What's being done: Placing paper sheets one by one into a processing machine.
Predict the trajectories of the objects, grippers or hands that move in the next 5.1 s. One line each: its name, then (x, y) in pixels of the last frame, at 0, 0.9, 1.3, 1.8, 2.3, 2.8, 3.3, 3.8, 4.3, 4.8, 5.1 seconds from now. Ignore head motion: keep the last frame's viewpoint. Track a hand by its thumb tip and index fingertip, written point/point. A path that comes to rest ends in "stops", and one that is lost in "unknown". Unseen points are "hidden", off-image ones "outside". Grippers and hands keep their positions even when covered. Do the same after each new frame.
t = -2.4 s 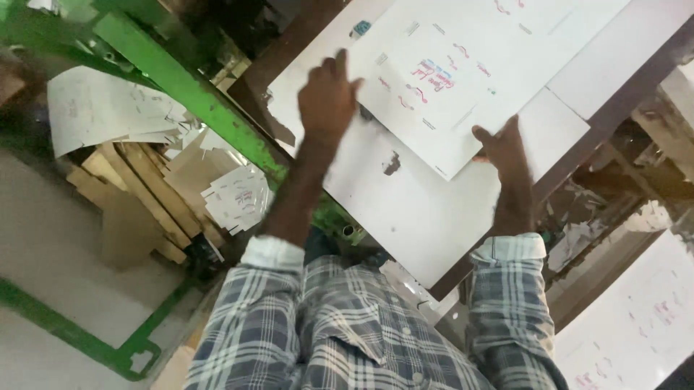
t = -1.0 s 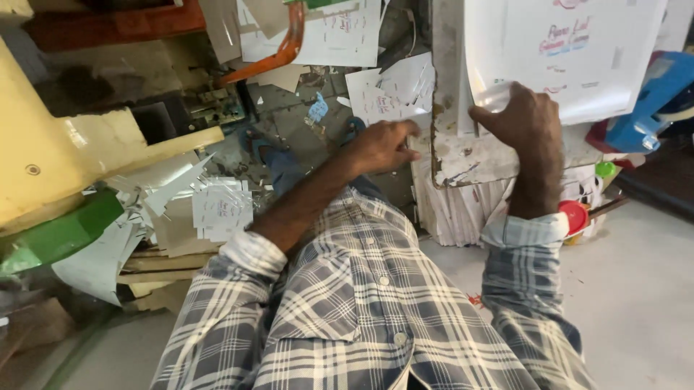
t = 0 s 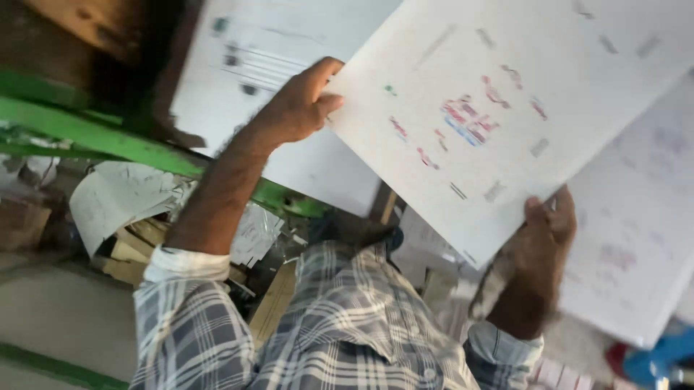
printed white paper sheet: (520, 81) (273, 3) (350, 16) (350, 16) (350, 16) (350, 16) (350, 16) hidden hidden hidden hidden
printed white paper sheet: (640, 206) (640, 206) (640, 206) (640, 206) (598, 220) (606, 240) (622, 215) (344, 1) outside (182, 21) (182, 21)
printed white paper sheet: hidden hidden hidden hidden hidden hidden hidden (579, 167) (579, 167) (579, 167) (590, 194)
left hand: (344, 97)/(349, 73) (218, 74)/(202, 70) (418, 249)/(426, 228) (422, 254)/(431, 234) (400, 238)/(408, 221) (478, 268)/(479, 251) (500, 206)/(505, 189) (235, 63)/(228, 53) (222, 54)/(208, 46) (349, 186)/(349, 165) (379, 218)/(385, 197)
right hand: (530, 196)/(543, 167) (357, 78)/(368, 56) (638, 260)/(648, 267) (622, 283)/(664, 303) (499, 245)/(526, 263) (517, 245)/(533, 264) (662, 356)/(652, 354) (409, 69)/(416, 46) (348, 34)/(359, 2) (357, 5)/outside (498, 228)/(543, 236)

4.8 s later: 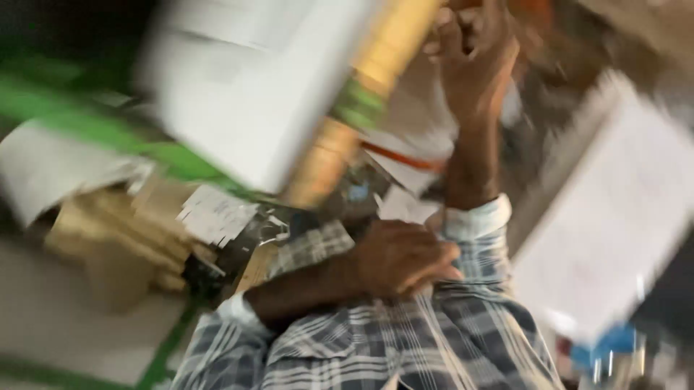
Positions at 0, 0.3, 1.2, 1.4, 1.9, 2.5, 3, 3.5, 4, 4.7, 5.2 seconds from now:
printed white paper sheet: (607, 217) (598, 239) (578, 259) (617, 258) (554, 100) outside outside hidden hidden hidden hidden
printed white paper sheet: hidden hidden hidden hidden (600, 225) (600, 225) (600, 225) (600, 225) (580, 243) outside outside
left hand: (424, 243)/(430, 225) (419, 252)/(424, 229) (515, 281)/(507, 267) (519, 256)/(524, 240) (364, 112)/(373, 76) (225, 25)/(226, 22) (390, 167)/(391, 150) (436, 278)/(443, 262) (421, 251)/(427, 234) (572, 222)/(606, 191) (218, 8)/outside
right hand: (439, 38)/(483, 3) (510, 257)/(546, 266) (518, 265)/(535, 267) (605, 339)/(628, 346) (552, 223)/(572, 189) (388, 52)/(402, 18) (428, 65)/(465, 30) (492, 237)/(534, 245) (509, 238)/(533, 251) (550, 317)/(534, 298) (477, 70)/(491, 46)

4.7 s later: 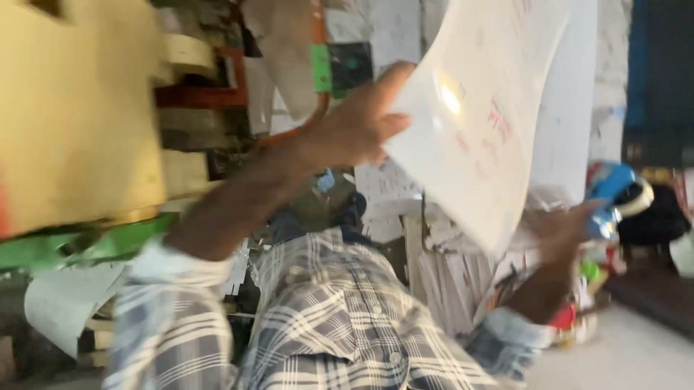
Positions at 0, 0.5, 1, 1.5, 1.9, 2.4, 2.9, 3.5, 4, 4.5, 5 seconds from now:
printed white paper sheet: (483, 92) (53, 39) (82, 29) (34, 72) (34, 72) hidden hidden hidden hidden hidden hidden
printed white paper sheet: (566, 119) (566, 119) (566, 119) (566, 119) (566, 119) (492, 118) (498, 117) (235, 149) outside (53, 2) (61, 29)
left hand: (407, 122)/(413, 74) (1, 134)/outside (85, 130)/(71, 127) (101, 176)/(94, 170) (339, 236)/(352, 208) (369, 215)/(373, 196) (434, 178)/(432, 173) (194, 155)/(171, 98) (33, 100)/(7, 86) (48, 150)/(48, 148) (164, 207)/(165, 198)
right hand: (539, 207)/(519, 196) (256, 37)/(258, 7) (209, 28)/outside (200, 38)/outside (439, 164)/(480, 151) (432, 169)/(462, 158) (482, 172)/(505, 158) (395, 181)/(416, 147) (192, 4)/outside (183, 14)/outside (171, 4)/outside

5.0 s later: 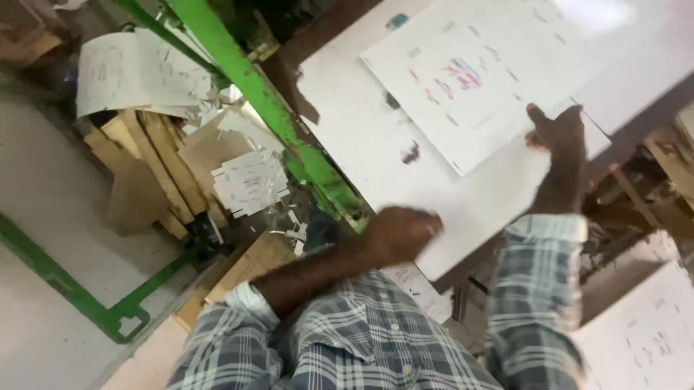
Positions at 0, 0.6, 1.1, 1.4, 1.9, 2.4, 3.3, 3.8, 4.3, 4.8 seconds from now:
printed white paper sheet: (645, 341) (645, 341) outside outside outside outside (481, 50) (445, 59) stops
printed white paper sheet: hidden hidden hidden hidden (617, 355) (617, 355) (617, 355) (617, 355) (572, 363) (571, 367)
left hand: (433, 239)/(436, 233) (458, 343)/(464, 333) (453, 340)/(460, 327) (513, 384)/(500, 361) (484, 320)/(495, 309) (514, 183)/(545, 140) (362, 50)/(354, 28) (492, 354)/(521, 351) (445, 321)/(457, 310) (508, 375)/(494, 357)
right hand: (533, 113)/(565, 124) (500, 342)/(524, 368) (510, 353)/(525, 373) (514, 356)/(529, 369) outside (597, 350)/(608, 336) (476, 144)/(507, 128) (566, 202)/(610, 189) (500, 340)/(524, 361) (509, 350)/(530, 355)

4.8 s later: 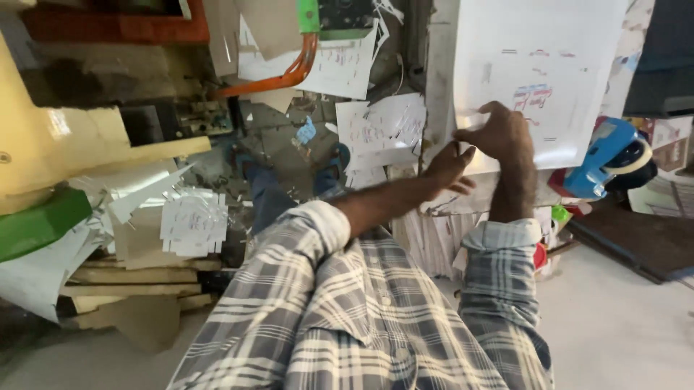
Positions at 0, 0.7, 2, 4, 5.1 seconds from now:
printed white paper sheet: (534, 70) outside outside hidden hidden
printed white paper sheet: hidden (584, 123) (584, 123) (413, 85) outside
left hand: (478, 152)/(464, 144) (185, 113)/(146, 36) (171, 128)/(159, 106) (286, 90)/(281, 46) outside
right hand: (461, 132)/(487, 109) (478, 133)/(495, 92) outside (461, 158)/(456, 154) outside

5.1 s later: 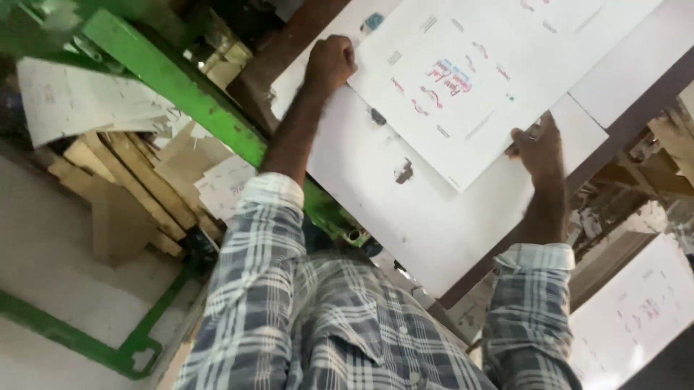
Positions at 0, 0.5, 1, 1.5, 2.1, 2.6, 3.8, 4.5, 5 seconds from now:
printed white paper sheet: (488, 54) (455, 93) (455, 93) (455, 93) (455, 93) (455, 93) hidden hidden hidden
printed white paper sheet: (634, 320) (634, 320) (634, 320) (600, 360) (606, 385) (605, 384) (457, 51) hidden hidden
printed white paper sheet: hidden hidden hidden hidden hidden hidden (611, 320) (611, 320) (579, 347)
left hand: (354, 61)/(348, 59) (504, 301)/(508, 284) (458, 327)/(457, 309) (459, 328)/(461, 313) (491, 334)/(492, 316) (519, 359)/(516, 336) (343, 42)/(344, 35) (458, 312)/(461, 290) (449, 292)/(452, 274)
right hand: (515, 130)/(526, 118) (524, 135)/(557, 122) (509, 327)/(536, 347) (516, 336)/(528, 348) (515, 328)/(526, 347) (524, 332)/(529, 345) (487, 117)/(520, 90) (571, 243)/(617, 245) (506, 321)/(540, 337)

